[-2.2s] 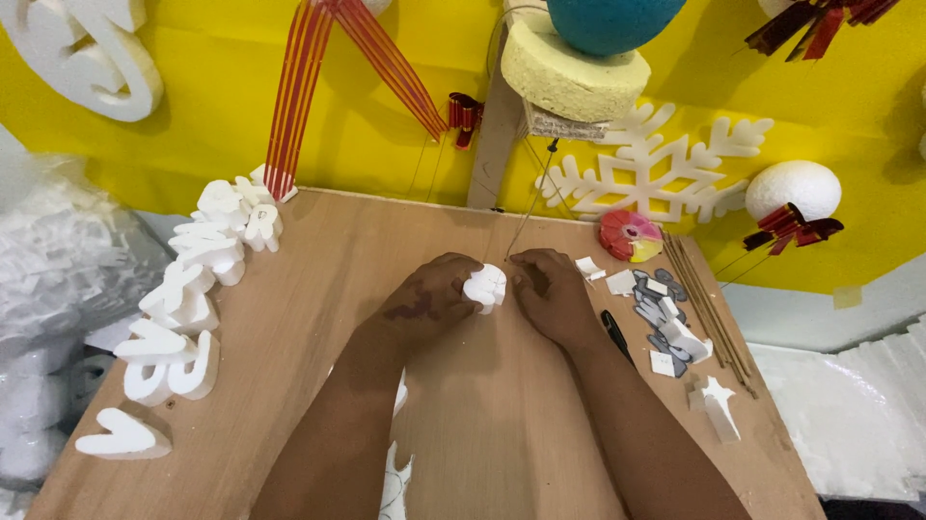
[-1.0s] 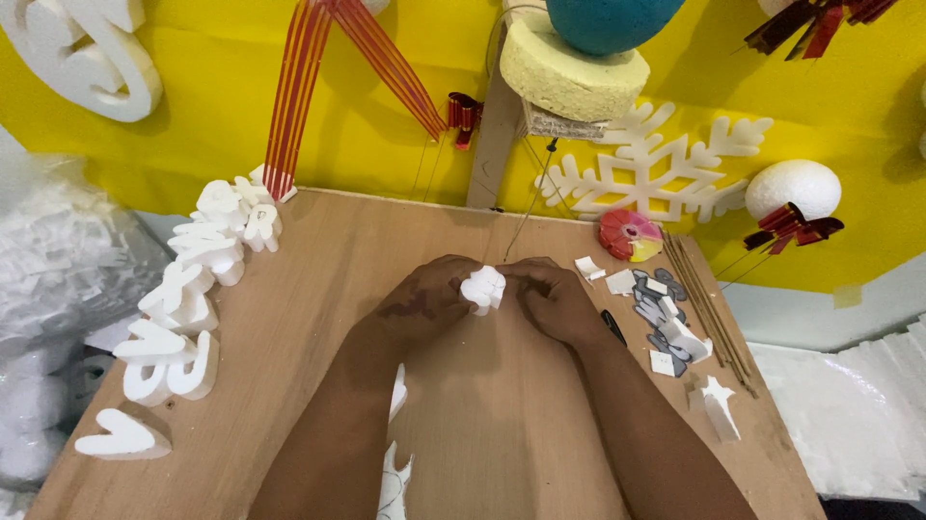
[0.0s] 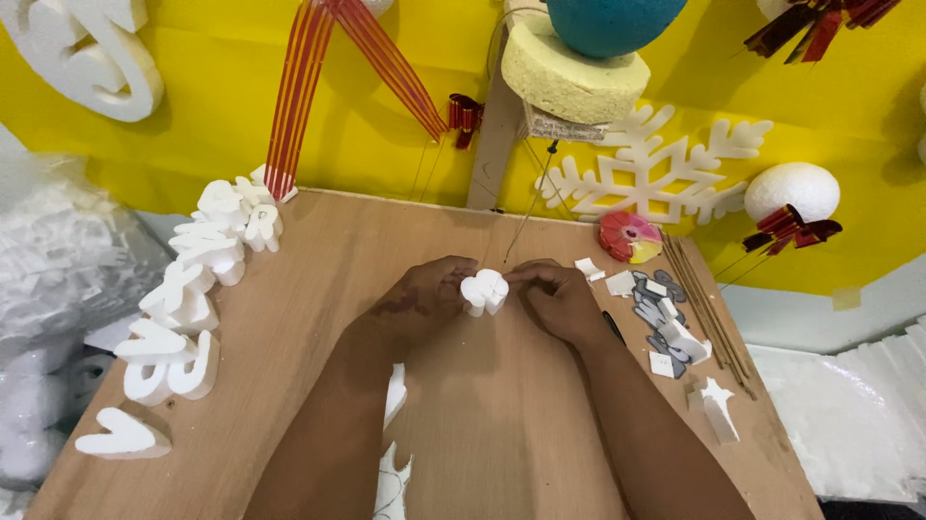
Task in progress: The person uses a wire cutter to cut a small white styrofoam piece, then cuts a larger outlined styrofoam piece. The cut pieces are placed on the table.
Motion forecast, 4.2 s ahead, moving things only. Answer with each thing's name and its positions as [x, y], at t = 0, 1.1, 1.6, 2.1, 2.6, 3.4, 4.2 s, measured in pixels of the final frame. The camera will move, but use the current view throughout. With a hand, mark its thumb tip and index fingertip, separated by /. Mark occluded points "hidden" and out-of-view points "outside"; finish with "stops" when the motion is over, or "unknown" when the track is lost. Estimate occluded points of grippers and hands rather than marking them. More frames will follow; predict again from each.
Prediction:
right hand: [529, 289]/[506, 275] [530, 289]/[508, 283] [530, 291]/[510, 284] [521, 295]/[509, 286] [510, 295]/[507, 282] [509, 289]/[507, 280] [508, 286]/[507, 277]

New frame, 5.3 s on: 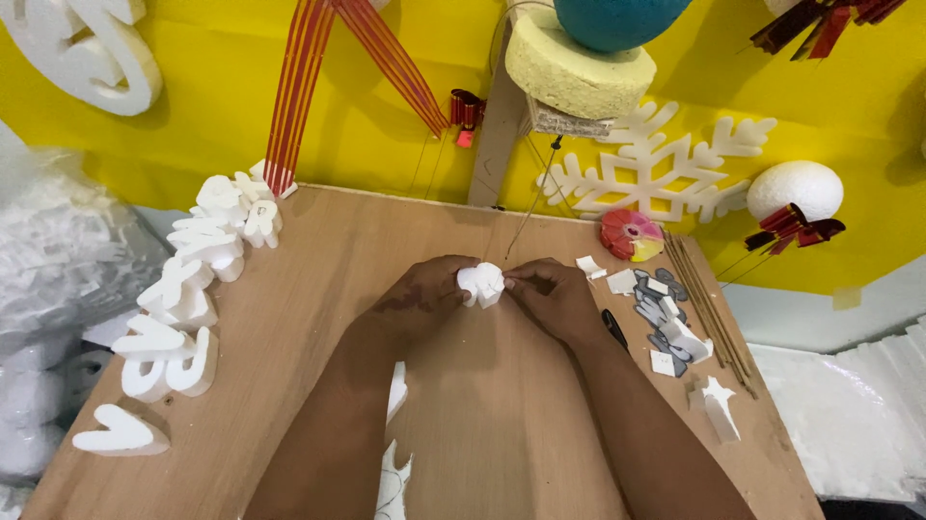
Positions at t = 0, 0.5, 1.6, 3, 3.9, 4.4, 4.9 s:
left hand: [469, 281]/[481, 256] [467, 284]/[478, 258] [470, 279]/[486, 260] [453, 276]/[475, 254] stops

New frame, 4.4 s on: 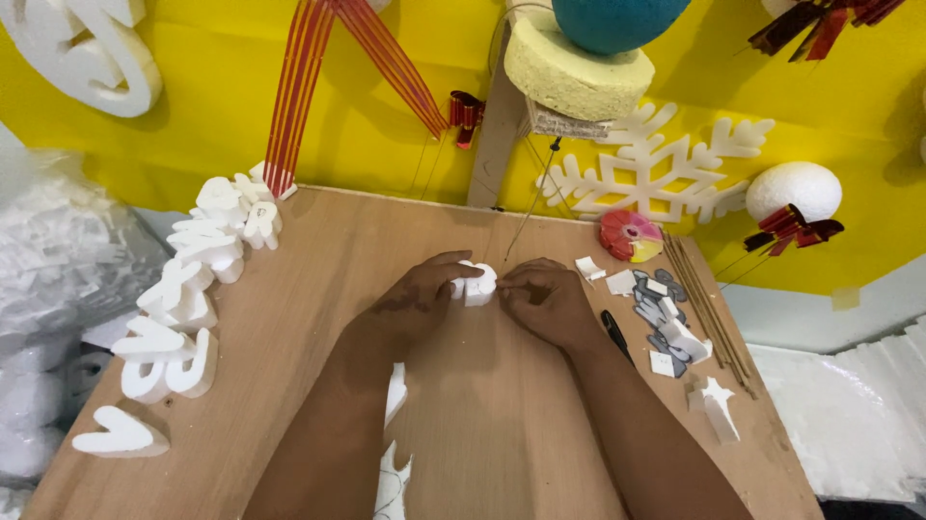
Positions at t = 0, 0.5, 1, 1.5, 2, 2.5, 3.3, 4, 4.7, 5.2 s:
small white styrofoam letter: [475, 283] [472, 281] [446, 262] [470, 264] [459, 246] [465, 257] [474, 275] [464, 262] [478, 260] [481, 273]
small white styrofoam offcut: hidden hidden hidden hidden [502, 265] [627, 278] [602, 299] stops
left hand: [449, 279]/[480, 273] [449, 280]/[480, 274] [450, 273]/[436, 243] [471, 280]/[461, 247] [457, 268]/[446, 231] [448, 276]/[459, 233] [454, 288]/[469, 258] [440, 245]/[434, 239] [450, 270]/[435, 242] [473, 287]/[470, 244]
right hand: [507, 295]/[498, 286] [508, 294]/[494, 285] [525, 273]/[512, 248] [497, 279]/[483, 264] [510, 274]/[506, 256] [618, 293]/[619, 277] [517, 276]/[502, 258] [508, 281]/[487, 257] [516, 276]/[498, 251] [520, 276]/[496, 252]

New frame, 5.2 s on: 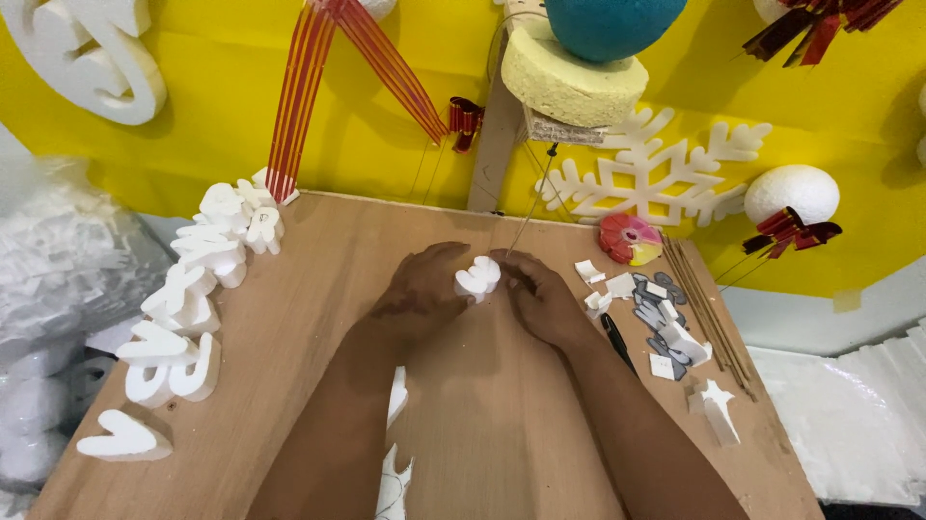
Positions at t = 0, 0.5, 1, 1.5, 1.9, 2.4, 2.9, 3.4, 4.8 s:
small white styrofoam letter: [477, 277] [471, 285] [475, 291] [475, 294] [477, 296] [477, 296] stops
left hand: [470, 292]/[466, 249] [475, 306]/[473, 264] [482, 308]/[478, 269] [481, 314]/[476, 274] [487, 315]/[481, 277] [484, 312]/[482, 276] [481, 317]/[481, 277] [480, 318]/[481, 279] [470, 326]/[478, 280]
right hand: [516, 280]/[492, 257] [512, 283]/[488, 258] [512, 290]/[487, 262] [511, 292]/[486, 271] stops

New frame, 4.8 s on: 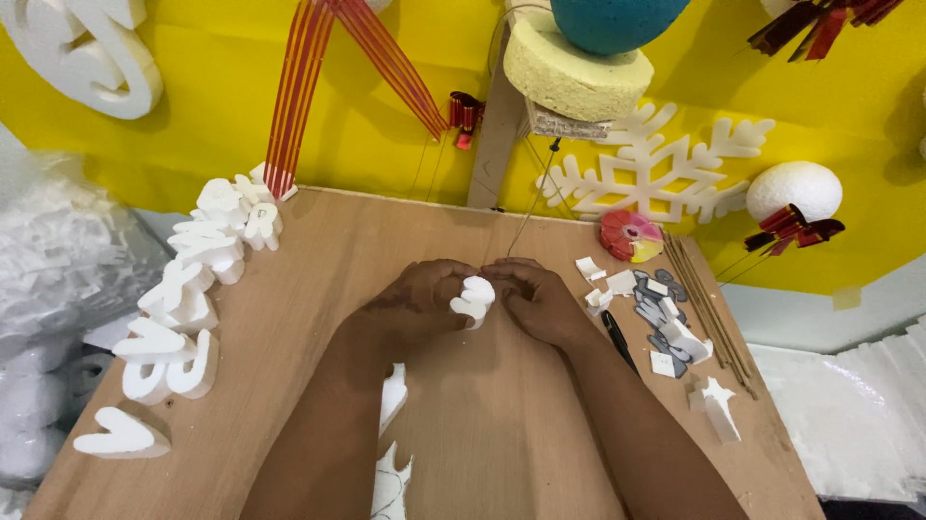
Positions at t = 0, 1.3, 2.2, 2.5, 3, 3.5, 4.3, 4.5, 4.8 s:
small white styrofoam letter: [473, 300] [473, 303] [474, 305] [474, 304] [475, 306] [475, 307] [442, 272] [460, 272] [472, 274]
left hand: [470, 324]/[478, 277] [465, 324]/[478, 282] [467, 328]/[488, 283] [458, 330]/[477, 287] [460, 327]/[478, 292] [457, 325]/[481, 287] [426, 296]/[447, 262] [439, 289]/[458, 260] [456, 283]/[473, 259]
right hand: [508, 294]/[485, 269] [510, 295]/[486, 270] [510, 296]/[486, 272] [510, 295]/[486, 271] [511, 296]/[486, 273] [512, 297]/[487, 273] [509, 283]/[488, 259] [497, 277]/[487, 255] [486, 286]/[489, 262]

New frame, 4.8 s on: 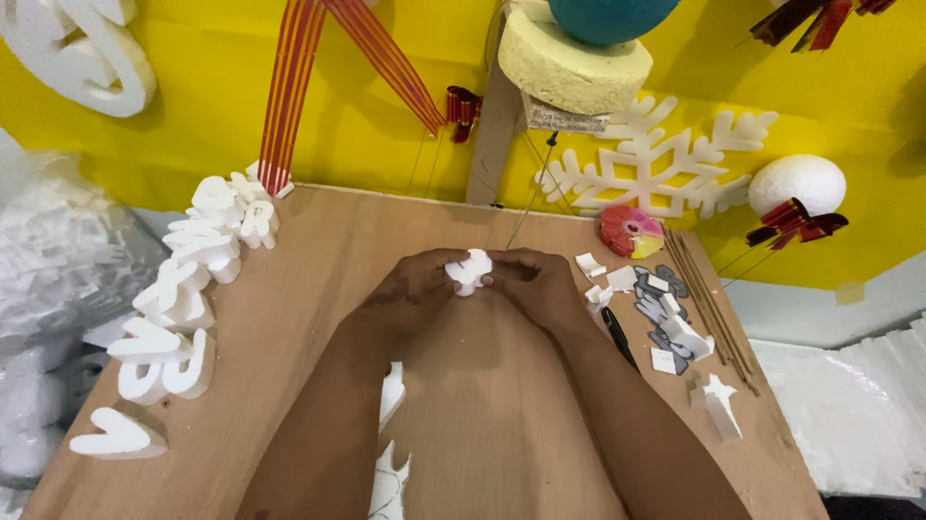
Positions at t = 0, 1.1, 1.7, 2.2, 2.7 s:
small white styrofoam letter: [469, 270] [442, 250] [364, 234] [335, 223] [318, 207]
left hand: [453, 279]/[470, 255] [417, 271]/[434, 224] [365, 252]/[346, 213] [360, 246]/[348, 241] [371, 256]/[348, 228]
right hand: [484, 282]/[487, 258] [597, 248]/[594, 238] [532, 258]/[526, 248] [517, 272]/[511, 261] [518, 272]/[511, 261]

